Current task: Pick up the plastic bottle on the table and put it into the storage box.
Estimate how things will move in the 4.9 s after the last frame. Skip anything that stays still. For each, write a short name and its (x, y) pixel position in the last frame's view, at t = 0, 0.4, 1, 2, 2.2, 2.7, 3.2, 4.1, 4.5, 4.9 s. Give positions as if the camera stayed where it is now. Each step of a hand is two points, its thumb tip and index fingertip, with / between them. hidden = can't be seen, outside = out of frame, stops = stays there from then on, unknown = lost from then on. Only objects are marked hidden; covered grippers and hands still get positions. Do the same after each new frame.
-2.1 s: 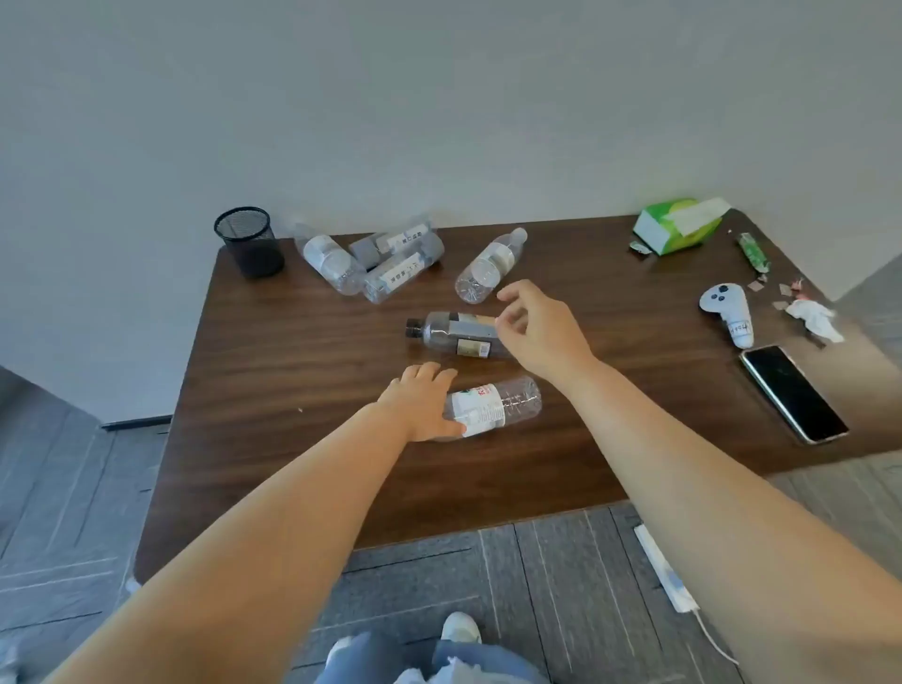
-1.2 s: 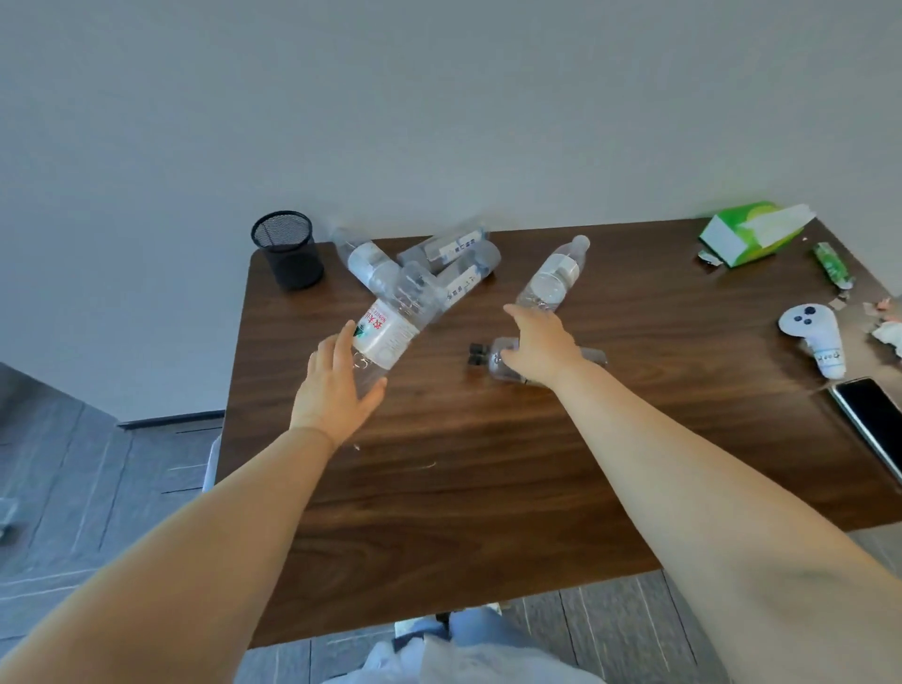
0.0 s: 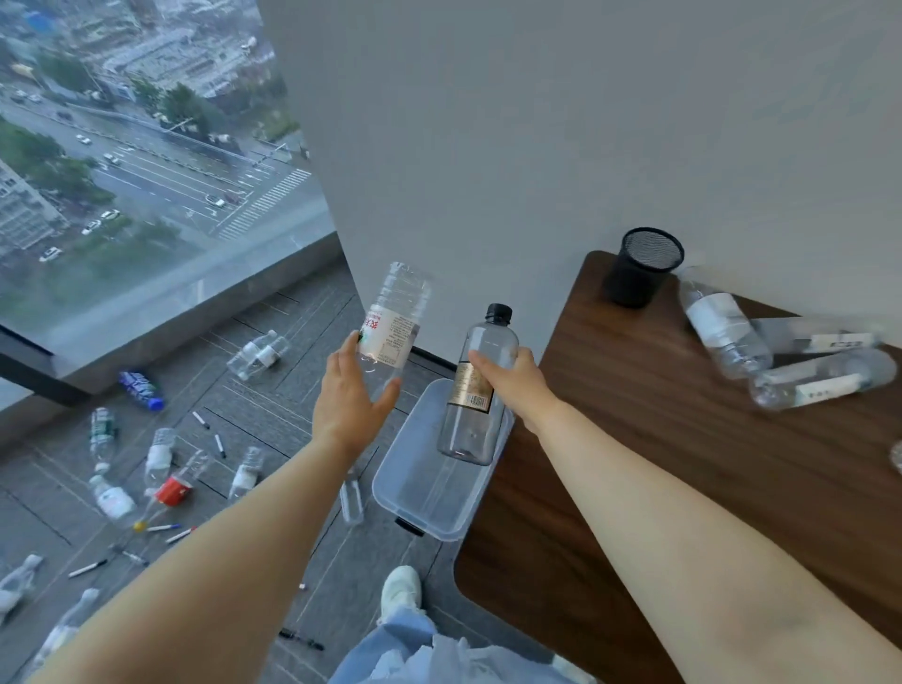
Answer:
clear bottle with white and red label: (390, 331) (398, 343) (439, 475) stops
black-capped bottle with gold label: (478, 386) (416, 434) stops
clear cylindrical bottle with gray cap: (822, 381) (822, 381) (822, 381) (822, 381) (822, 381) (838, 377) (835, 408) (450, 296) (394, 321) (412, 361)
clear water bottle with white label: outside outside outside outside outside outside outside (519, 354) (395, 471) (395, 471)
left hand: (397, 375)/(350, 329) (372, 369)/(347, 323) (406, 390)/(385, 363) (657, 377)/(658, 375) (756, 387)/(751, 372) (857, 381)/(850, 353) (843, 439)/(851, 369) (452, 334)/(426, 279) (388, 355)/(373, 303) (413, 382)/(402, 347)
right hand: (470, 352)/(501, 352) (452, 349)/(482, 343) (470, 362)/(471, 361) (735, 405)/(735, 404) (840, 417)/(840, 411) outside outside (505, 362)/(530, 325) (457, 358)/(483, 349) (459, 371)/(478, 362)

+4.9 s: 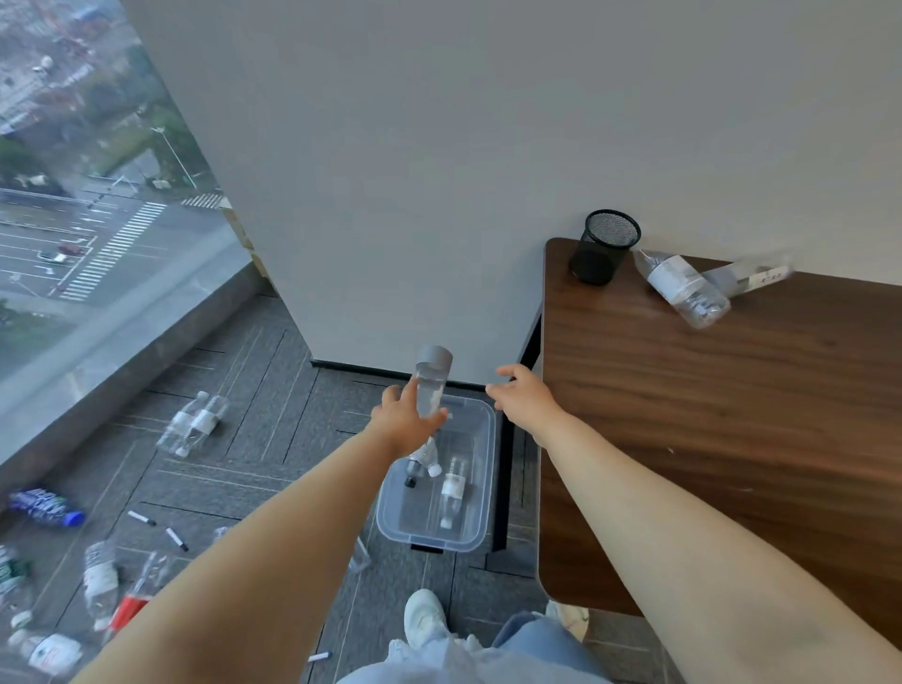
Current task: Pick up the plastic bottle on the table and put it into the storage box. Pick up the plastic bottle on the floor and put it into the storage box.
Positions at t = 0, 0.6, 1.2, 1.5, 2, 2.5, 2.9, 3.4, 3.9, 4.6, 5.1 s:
clear cylindrical bottle with gray cap: (430, 388) (461, 438) hidden hidden hidden hidden hidden hidden hidden hidden hidden
clear water bottle with white label: (681, 285) (681, 285) (681, 285) (681, 285) (641, 284) (590, 305) (588, 325) (512, 290) (406, 363) (423, 493) (423, 493)
clear cylindrical bottle with gray cap: (747, 275) (747, 275) (747, 275) (747, 275) (747, 275) (753, 277) (757, 324) (651, 313) (464, 410) hidden hidden
left hand: (443, 410)/(413, 376) (441, 405)/(436, 396) (611, 340)/(605, 335) (688, 315)/(676, 303) (740, 290)/(713, 269) (684, 320)/(656, 265) (693, 336)/(667, 283) (599, 323)/(566, 263) (405, 415)/(367, 355) (400, 432)/(379, 409) (285, 522)/(292, 523)
right hand: (488, 386)/(497, 372) (504, 394)/(502, 385) (669, 340)/(657, 334) (744, 321)/(733, 314) (775, 312)/(767, 303) (769, 296)/(760, 251) (756, 336)/(773, 302) (643, 309)/(669, 301) (458, 378)/(493, 374) (461, 420)/(471, 407) (358, 476)/(358, 472)

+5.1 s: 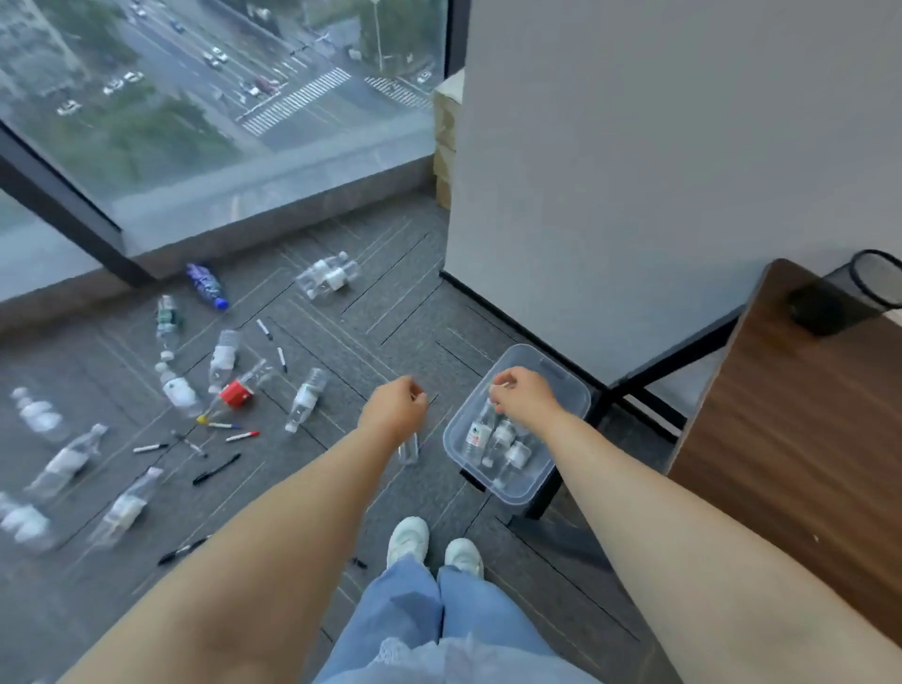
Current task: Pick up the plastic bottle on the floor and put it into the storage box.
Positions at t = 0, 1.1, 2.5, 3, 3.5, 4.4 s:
clear cylindrical bottle with gray cap: (409, 447) (409, 447) (380, 394) (377, 392) (506, 395) hidden
clear water bottle with white label: (306, 399) (306, 399) (307, 396) (335, 388) (442, 354) hidden
left hand: (418, 392)/(419, 396) (294, 456)/(299, 456) (317, 414)/(291, 393) (348, 399)/(321, 384) (449, 378)/(429, 349) (396, 367)/(397, 371)
right hand: (492, 388)/(491, 385) (358, 438)/(354, 439) (368, 396)/(383, 378) (369, 390)/(379, 373) (499, 387)/(525, 382) (425, 375)/(422, 373)

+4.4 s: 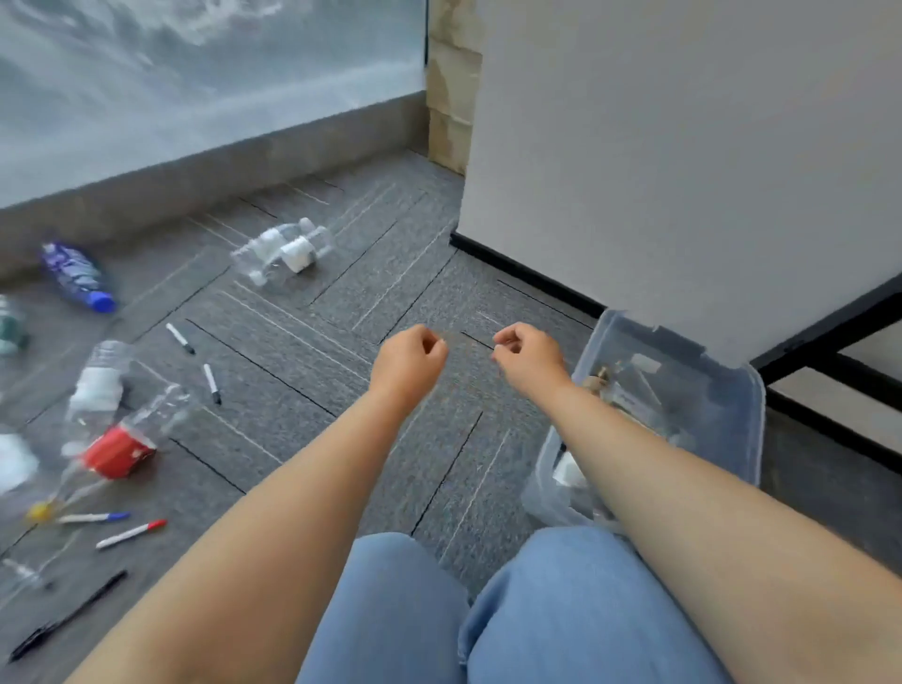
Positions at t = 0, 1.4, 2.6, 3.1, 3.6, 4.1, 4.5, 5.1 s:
red-label bottle with yellow cap: (118, 450) (155, 461) (55, 527) (99, 410) (523, 354) (632, 391) stops
water bottle with white, red and green label: (97, 392) (97, 392) (119, 430) (182, 263) (793, 357) hidden hidden hidden
left hand: (438, 339)/(438, 349) (122, 470)/(90, 430) (20, 489)/outside outside (728, 252)/(532, 226) outside/(743, 212) (712, 308)/(716, 341) outside
right hand: (497, 350)/(490, 347) (88, 364)/(81, 363) (106, 450)/(131, 410) (133, 298)/(214, 255) (882, 272)/outside outside outside/(894, 351) (366, 242)/(359, 267)

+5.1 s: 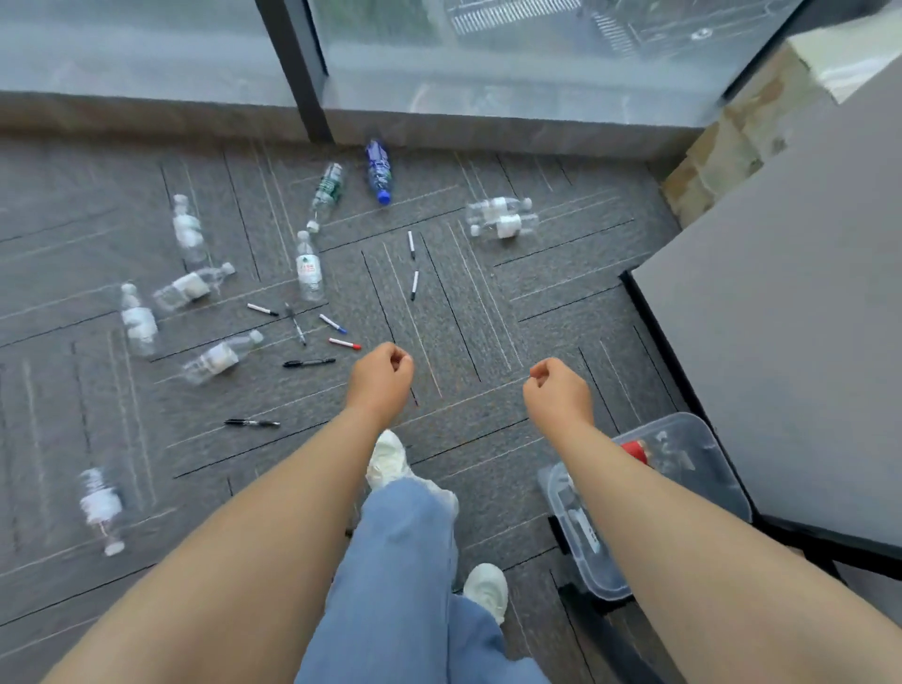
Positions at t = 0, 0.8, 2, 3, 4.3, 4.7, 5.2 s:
water bottle with white, red and green label: (309, 268) (309, 268) (312, 284) (314, 211) (534, 310) (578, 426) (612, 497)
blue drink bottle: (379, 169) (379, 169) (379, 169) (407, 169) (605, 359) (667, 507) (667, 490)
left hand: (403, 357)/(408, 367) (242, 172)/(249, 182) (317, 253)/(287, 236) (324, 202)/(302, 178) (568, 268)/(560, 214) (669, 443)/(662, 381) (729, 501)/(707, 448)
right hand: (538, 379)/(531, 377) (330, 170)/(328, 176) (326, 202)/(324, 204) (379, 203)/(377, 190) (572, 361)/(579, 342) (662, 525)/(663, 506) (688, 580)/(689, 572)

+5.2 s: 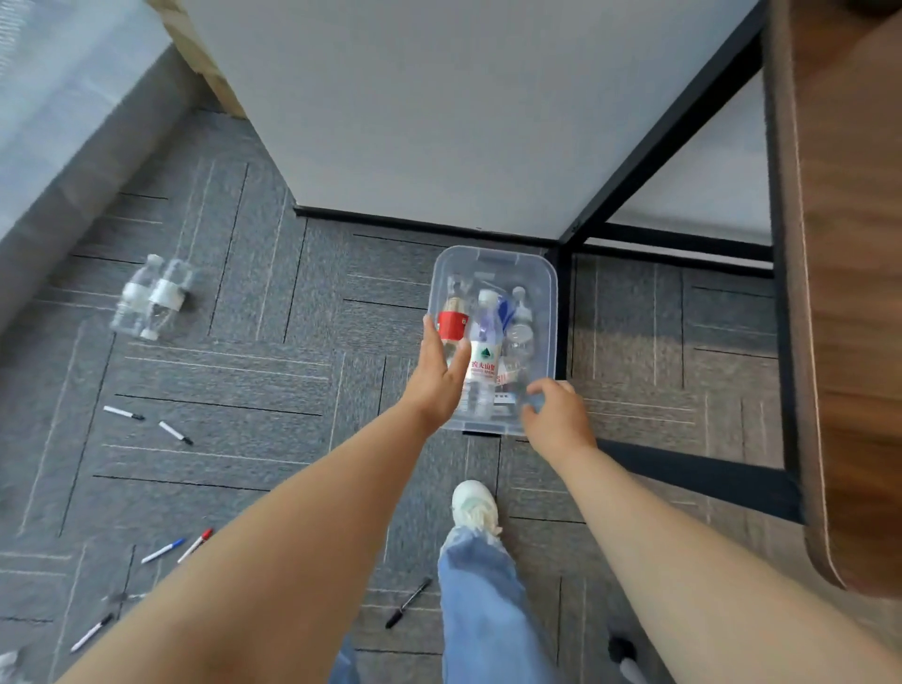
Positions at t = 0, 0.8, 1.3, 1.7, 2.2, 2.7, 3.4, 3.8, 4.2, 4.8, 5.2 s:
water bottle with white, red and green label: (137, 293) (137, 293) (137, 293) (137, 293) (137, 293) (126, 295) (134, 299) (124, 274) (139, 219) (315, 247) (407, 312)
water bottle with white, red and green label: (166, 296) (166, 296) (166, 296) (166, 296) (166, 296) (176, 301) (159, 242) (165, 259) (220, 216) (445, 304) (469, 372)
left hand: (470, 340)/(427, 313) (100, 416)/(116, 423) outside outside (31, 282)/(37, 280) (84, 282)/(85, 274) (136, 303)/(103, 286) (128, 272)/(94, 262) (123, 212)/(90, 182) (291, 253)/(285, 194) (394, 331)/(397, 274)
right hand: (526, 405)/(525, 394) (238, 403)/(241, 395) outside (42, 273)/(56, 272) (140, 279)/(139, 274) (187, 298)/(162, 289) (144, 250)/(169, 240) (143, 263)/(174, 260) (186, 209)/(231, 218) (415, 281)/(457, 316) (454, 413)/(460, 414)

